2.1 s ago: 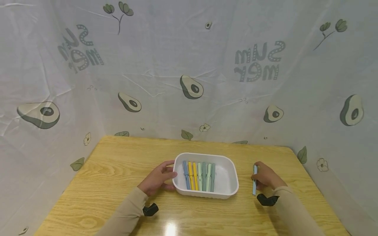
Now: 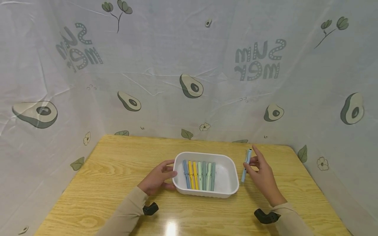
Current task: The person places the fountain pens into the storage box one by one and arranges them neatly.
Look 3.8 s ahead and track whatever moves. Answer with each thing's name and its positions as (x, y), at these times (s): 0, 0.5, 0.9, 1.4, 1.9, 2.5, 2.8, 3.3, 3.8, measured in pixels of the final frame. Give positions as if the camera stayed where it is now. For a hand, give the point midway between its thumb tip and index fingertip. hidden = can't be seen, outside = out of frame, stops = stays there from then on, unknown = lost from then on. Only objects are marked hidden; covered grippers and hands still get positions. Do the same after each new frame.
light blue fountain pen: (246, 166) (248, 166) (248, 167) (249, 168) (247, 167) (239, 165) (229, 167) (219, 174) (218, 176)
right hand: (252, 154) (252, 155) (253, 155) (255, 155) (254, 155) (245, 152) (233, 154) (222, 163) (222, 166)

